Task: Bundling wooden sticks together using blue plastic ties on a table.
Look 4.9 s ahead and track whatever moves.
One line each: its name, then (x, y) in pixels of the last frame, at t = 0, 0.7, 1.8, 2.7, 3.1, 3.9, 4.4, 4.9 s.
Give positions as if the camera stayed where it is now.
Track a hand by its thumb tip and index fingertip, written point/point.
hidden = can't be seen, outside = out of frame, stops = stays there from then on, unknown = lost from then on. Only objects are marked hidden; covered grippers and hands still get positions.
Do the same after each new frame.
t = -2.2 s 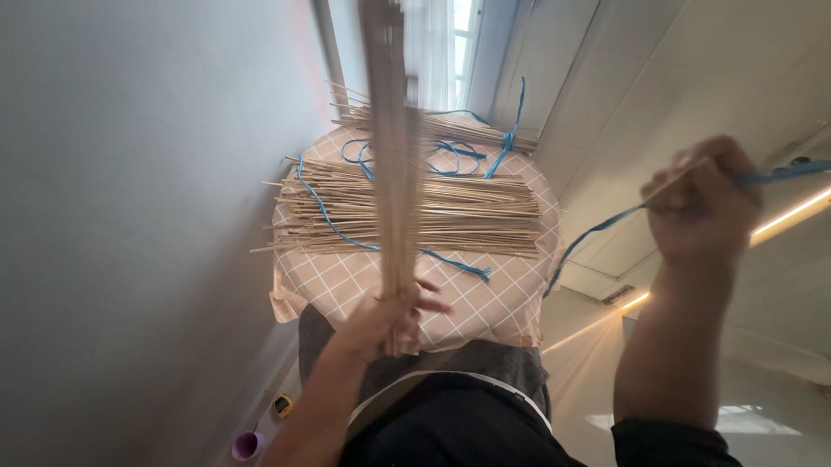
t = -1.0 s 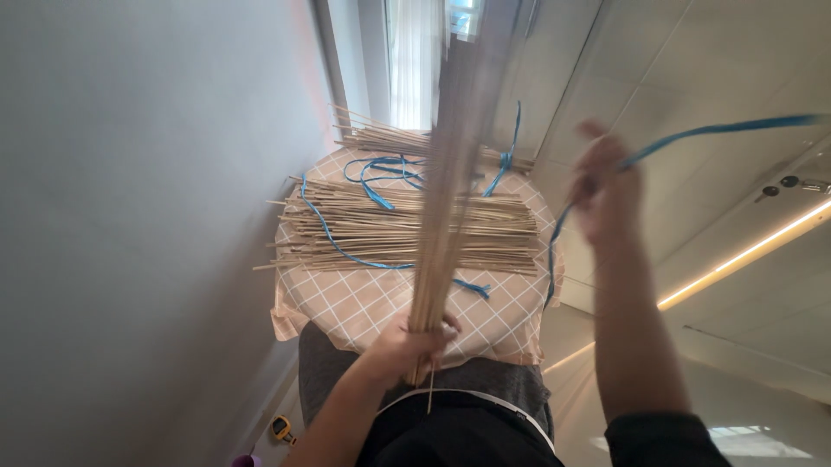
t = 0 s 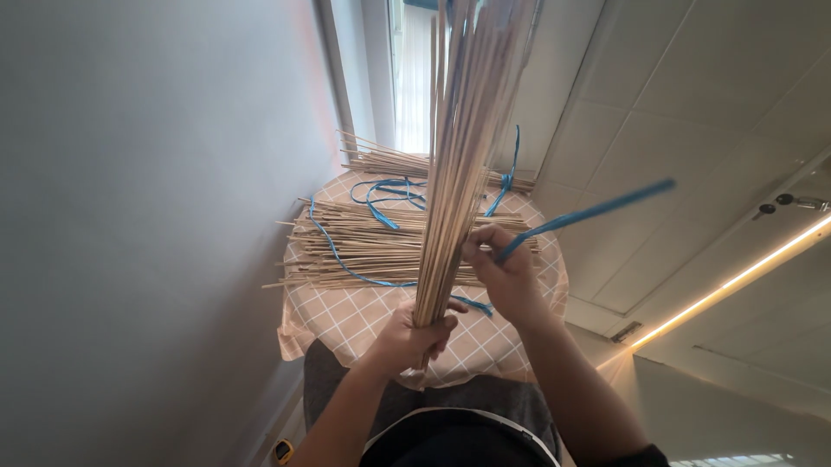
bundle of wooden sticks: (454, 188) (470, 187) (450, 200) (340, 187) (323, 235) (327, 233) (336, 211) (343, 217)
blue plastic tie: (501, 256) (472, 265) (478, 255) (475, 298) (487, 315) (491, 322) (467, 310) (453, 325)
left hand: (455, 320)/(461, 310) (459, 312)/(454, 312) (448, 291)/(444, 296) (443, 250)/(439, 239) (423, 258)/(428, 289) (412, 254)/(422, 273) (440, 265)/(457, 303) (465, 281)/(456, 279)
right hand: (467, 247)/(466, 247) (426, 297)/(429, 249) (427, 279)/(440, 269) (438, 304)/(448, 275) (447, 300)/(451, 286) (449, 302)/(443, 296) (444, 360)/(437, 324) (447, 347)/(456, 333)

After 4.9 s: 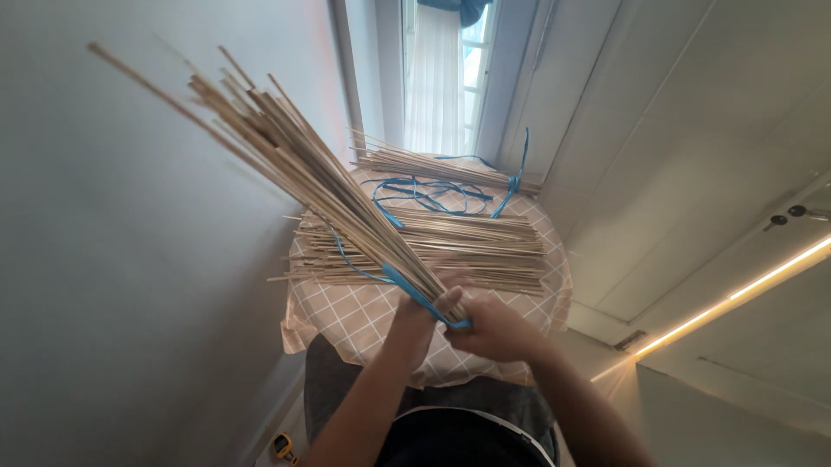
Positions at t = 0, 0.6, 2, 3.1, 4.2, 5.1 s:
bundle of wooden sticks: (348, 210) (363, 210) (358, 194) (337, 227) (317, 257) (338, 280)
blue plastic tie: (454, 323) (479, 302) (478, 303) (468, 306) (453, 311) (531, 263)
left hand: (468, 279)/(459, 277) (418, 304)/(426, 307) (433, 255)/(419, 242) (405, 258)/(459, 202) (395, 277)/(406, 269) (431, 278)/(440, 242)
right hand: (447, 345)/(457, 331) (478, 307)/(485, 307) (464, 335)/(477, 332) (478, 319)/(486, 302) (472, 313)/(489, 293) (531, 257)/(522, 248)

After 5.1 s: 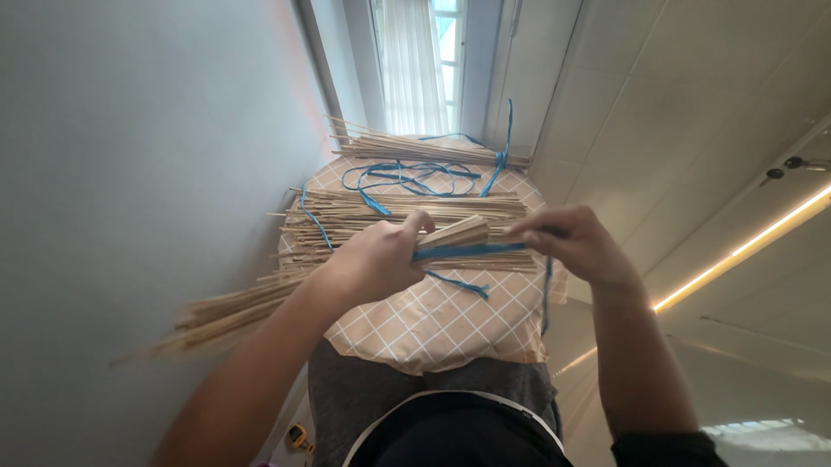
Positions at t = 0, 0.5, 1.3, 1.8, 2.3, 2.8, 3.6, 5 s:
bundle of wooden sticks: (325, 280) (341, 283) (374, 329) (353, 322) (350, 339) (336, 331) (309, 322) (320, 315)
blue plastic tie: (519, 246) (590, 188) (426, 265) (425, 269) (466, 313) (440, 272) (462, 292) (432, 260)
left hand: (419, 271)/(426, 232) (411, 289)/(416, 268) (439, 311)/(457, 242) (418, 288)/(416, 277) (458, 338)/(443, 324) (440, 303)/(435, 265) (440, 288)/(438, 261) (414, 272)/(407, 266)
right hand: (520, 241)/(510, 232) (587, 189)/(588, 174) (454, 280)/(450, 276) (467, 298)/(464, 293) (450, 281)/(453, 278) (447, 288)/(448, 288) (454, 242)/(449, 235) (465, 299)/(459, 291)

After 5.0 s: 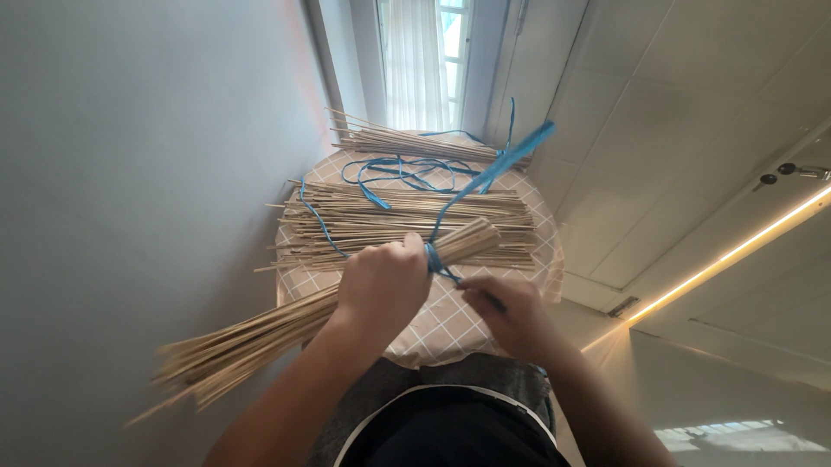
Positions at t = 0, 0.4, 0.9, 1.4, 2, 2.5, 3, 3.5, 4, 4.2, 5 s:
bundle of wooden sticks: (318, 309) (309, 297) (353, 310) (305, 299) (319, 309) (312, 280) (330, 298) (304, 292) (358, 308) (368, 321) (407, 330)
blue plastic tie: (432, 257) (442, 277) (477, 310) (432, 263) (445, 266) (458, 294) (445, 268) (460, 314) (431, 263) (429, 253) (453, 244)
left hand: (414, 268)/(407, 262) (419, 277)/(416, 277) (451, 309)/(448, 304) (405, 261)/(404, 267) (422, 271)/(417, 270) (433, 295)/(431, 296) (429, 283)/(419, 274) (432, 314)/(432, 318) (444, 290)/(429, 265) (445, 272)/(435, 257) (444, 233)/(449, 222)
right hand: (465, 296)/(459, 288) (469, 300)/(469, 298) (464, 282)/(464, 286) (474, 330)/(469, 317) (461, 287)/(455, 286) (497, 281)/(497, 283) (465, 292)/(457, 293) (473, 282)/(480, 282) (452, 272)/(458, 289) (453, 278)/(447, 273) (459, 257)/(446, 250)

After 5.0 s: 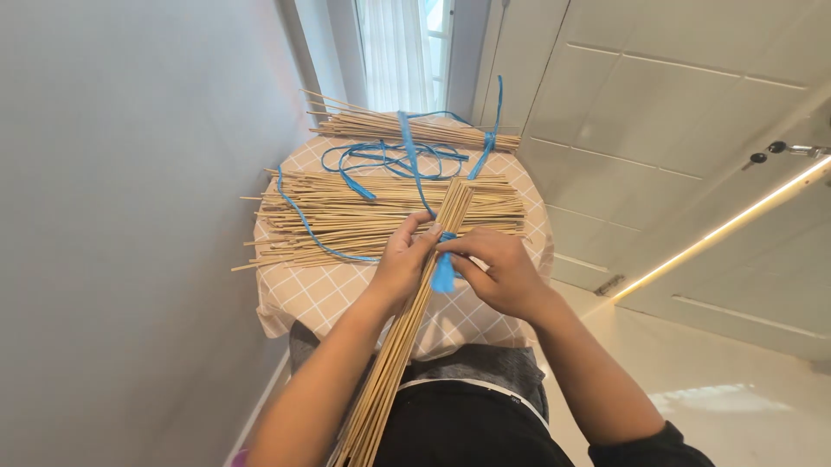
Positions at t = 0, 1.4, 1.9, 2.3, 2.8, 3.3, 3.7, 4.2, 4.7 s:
left hand: (435, 229)/(440, 216) (430, 229)/(433, 226) (441, 235)/(440, 227) (437, 236)/(439, 228) (430, 234)/(426, 241) (427, 232)/(433, 244) (431, 231)/(437, 239) (416, 231)/(426, 241) (411, 231)/(421, 239)
right hand: (453, 257)/(439, 250) (438, 232)/(433, 231) (442, 239)/(435, 220) (443, 225)/(438, 225) (445, 245)/(441, 209) (437, 252)/(443, 245) (446, 245)/(457, 251) (464, 250)/(479, 256) (471, 259)/(478, 263)

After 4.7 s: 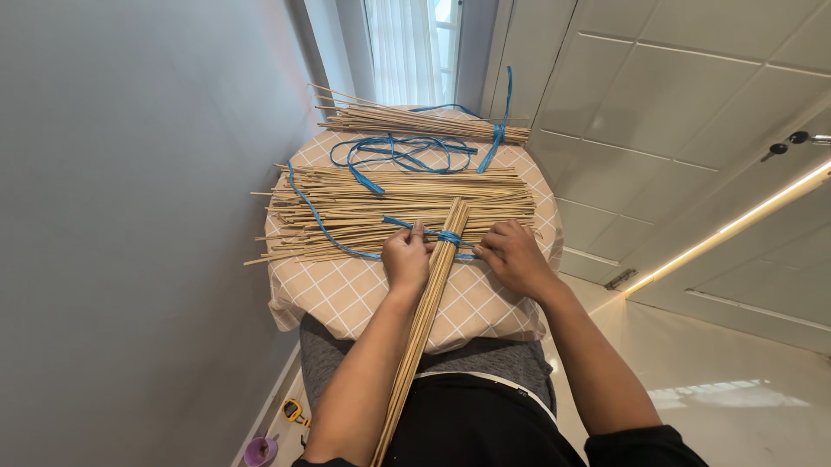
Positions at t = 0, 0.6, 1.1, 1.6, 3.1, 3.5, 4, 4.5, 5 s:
bundle of wooden sticks: (417, 337) (386, 347) (354, 326) (346, 285) (540, 120) (551, 118) (526, 125) (567, 149) (516, 85)
blue plastic tie: (449, 237) (444, 245) (459, 264) (493, 293) (503, 255) (506, 253) (498, 255) (491, 249) (544, 192)
left hand: (418, 223)/(428, 232) (429, 296)/(416, 270) (420, 307)/(429, 264) (451, 292)/(474, 273) (410, 282)/(408, 272) stops
right hand: (478, 252)/(485, 255) (486, 248)/(487, 234) (506, 261)/(501, 226) (500, 302)/(491, 260) (472, 254)/(488, 241) (485, 248)/(497, 225) (476, 253)/(480, 245) (473, 242)/(475, 240) (537, 199)/(537, 178)

